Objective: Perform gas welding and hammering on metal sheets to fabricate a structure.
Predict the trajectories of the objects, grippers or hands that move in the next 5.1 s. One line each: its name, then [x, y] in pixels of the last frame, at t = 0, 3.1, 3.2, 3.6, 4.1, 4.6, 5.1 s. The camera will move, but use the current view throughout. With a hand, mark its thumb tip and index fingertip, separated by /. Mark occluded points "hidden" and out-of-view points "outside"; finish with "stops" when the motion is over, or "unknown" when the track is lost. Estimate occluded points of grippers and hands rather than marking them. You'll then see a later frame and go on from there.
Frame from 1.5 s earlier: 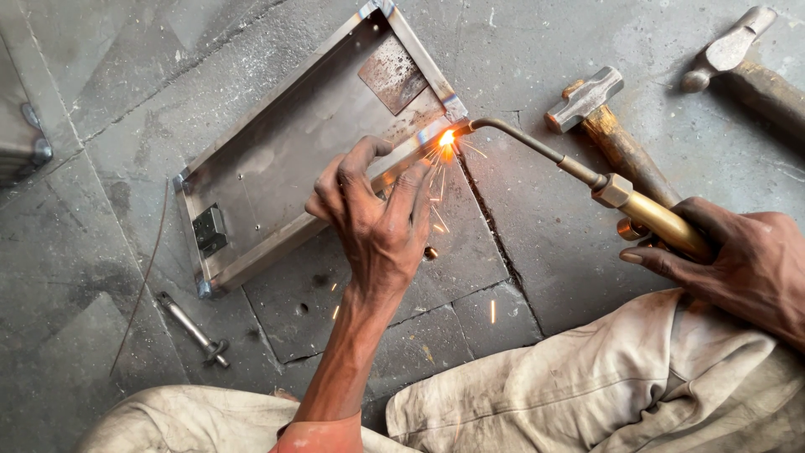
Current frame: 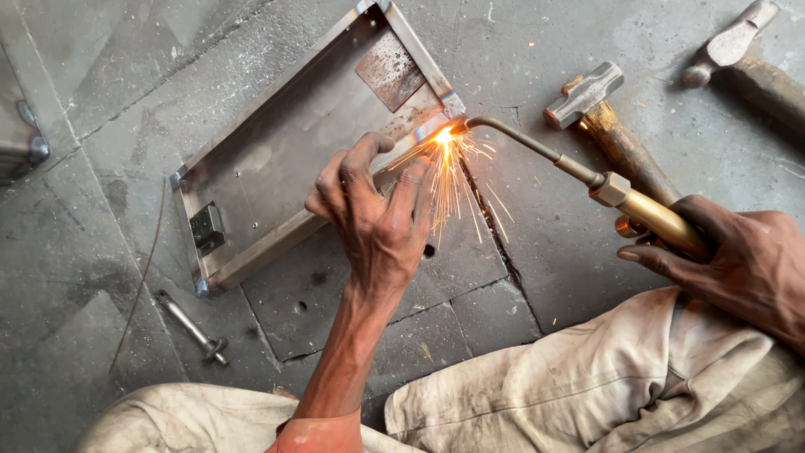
brass gas welding torch: [621, 196] hidden hidden outside outside [790, 309] [735, 300]
long thin copper-coloured filler rod: [145, 276] [91, 266] [189, 256] [367, 310] [262, 316] [170, 321] [284, 342]
short metal pin: [438, 151] [474, 197] stops
left hand: [429, 177]/[430, 169] outside [57, 410]/[65, 395] outside outside/[375, 443] [260, 345]/[262, 328] [307, 339]/[301, 342]

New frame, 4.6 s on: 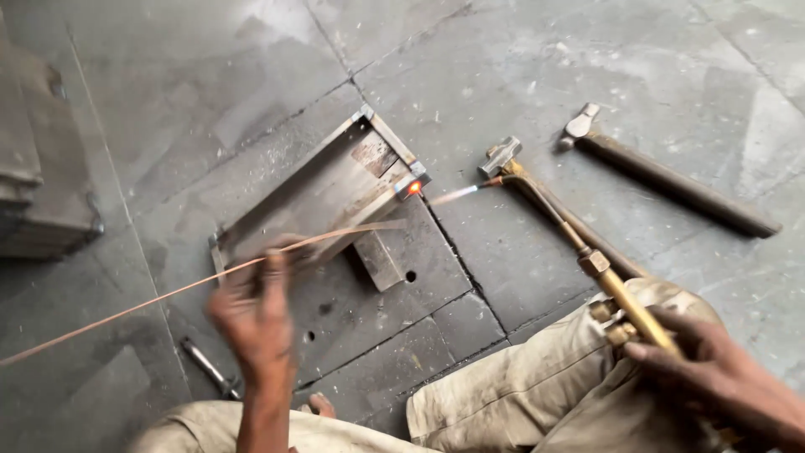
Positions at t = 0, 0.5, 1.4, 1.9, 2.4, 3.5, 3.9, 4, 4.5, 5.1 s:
brass gas welding torch: [602, 273] [571, 266] [567, 261] [569, 264] [568, 268] [587, 299] [574, 254] [572, 252] [576, 245] [541, 259]
long thin copper-coloured filler rod: [208, 279] [271, 316] [311, 297] [313, 296] [316, 296] [312, 296] [316, 299] [309, 298] [310, 293] [321, 282]
left hand: [297, 251]/[301, 240] [314, 276]/[309, 279] [347, 265]/[345, 272] [347, 263]/[345, 270] [350, 264]/[348, 271] [352, 261]/[353, 270] [352, 263]/[353, 261] [353, 261]/[356, 259] [351, 260]/[358, 255] [347, 256]/[356, 252]
right hand: [640, 343]/[644, 325] [587, 325]/[607, 326] [585, 321]/[615, 320] [589, 324]/[619, 323] [588, 328]/[618, 326] [634, 356]/[620, 298] [600, 311]/[598, 270] [595, 316]/[596, 277] [594, 323]/[600, 332] [540, 315]/[555, 314]

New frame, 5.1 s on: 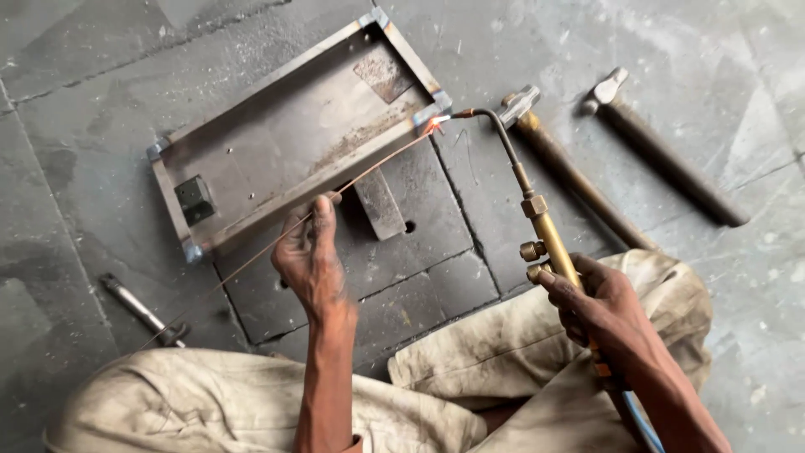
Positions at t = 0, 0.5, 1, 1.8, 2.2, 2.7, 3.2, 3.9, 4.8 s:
brass gas welding torch: [538, 216] [525, 211] [462, 202] [536, 207] [539, 215] [539, 215] [541, 216] [522, 255] [551, 206]
long thin copper-coloured filler rod: [287, 233] [289, 231] [292, 231] [295, 232] [295, 243] [303, 238] [301, 240] [263, 230] [264, 219]
left hand: [323, 201]/[332, 197] [324, 200]/[326, 197] [329, 170]/[335, 162] [342, 197]/[339, 190] [340, 204]/[341, 198] [335, 205]/[337, 197] [335, 206]/[339, 200] [275, 210]/[279, 198] [295, 187]/[300, 183]
right hand: [538, 276]/[541, 273] [532, 267]/[528, 264] [473, 259]/[476, 252] [533, 264]/[541, 267] [543, 272]/[544, 276] [542, 272]/[546, 278] [542, 272]/[546, 272] [570, 308]/[573, 279] [550, 262]/[553, 266]

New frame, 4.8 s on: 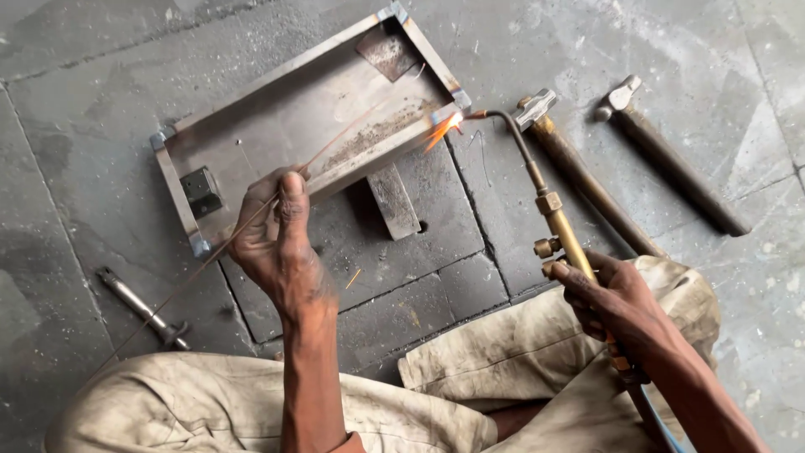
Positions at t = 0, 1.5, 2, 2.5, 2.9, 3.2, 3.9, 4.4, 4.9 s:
left hand: [294, 181]/[299, 176] [299, 180]/[306, 178] [300, 182]/[307, 180] [298, 182]/[306, 180] [302, 183]/[309, 181] [308, 182]/[312, 182] [318, 178]/[320, 175] stops
right hand: [555, 270]/[551, 274] [565, 247]/[556, 248] [559, 245]/[550, 250] [557, 245]/[548, 250] [555, 244]/[548, 250] [551, 245]/[547, 253] [549, 254]/[554, 246] [547, 256]/[552, 250] [548, 252]/[549, 251]

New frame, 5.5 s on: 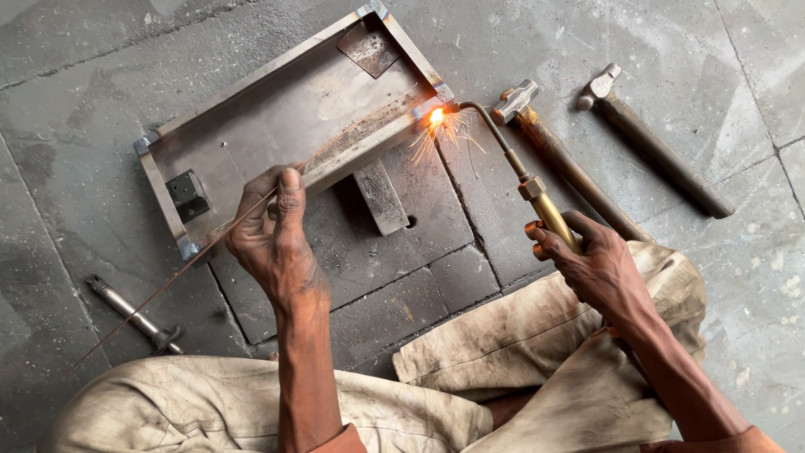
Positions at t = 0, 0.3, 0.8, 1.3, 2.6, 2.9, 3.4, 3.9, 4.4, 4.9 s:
brass gas welding torch: [537, 198] [536, 199] [537, 228] [521, 200] [499, 197] [497, 198] [493, 198] [494, 200] [496, 203] [499, 205]
long thin copper-coloured filler rod: [247, 214] [248, 214] [275, 119] [349, 30] [401, 20] [408, 20] [423, 25] [416, 40] [401, 78] [407, 84]
left hand: [294, 176]/[299, 176] [293, 177]/[297, 178] [314, 104]/[311, 99] [425, 69]/[419, 57] [421, 37]/[400, 9] [426, 39]/[407, 12] [439, 43]/[425, 19] [433, 60]/[423, 40] [421, 95]/[416, 74] [419, 107]/[406, 82]
right hand: [539, 235]/[542, 229] [536, 233]/[539, 233] [557, 253]/[531, 264] [537, 227]/[519, 243] [526, 224]/[501, 240] stops

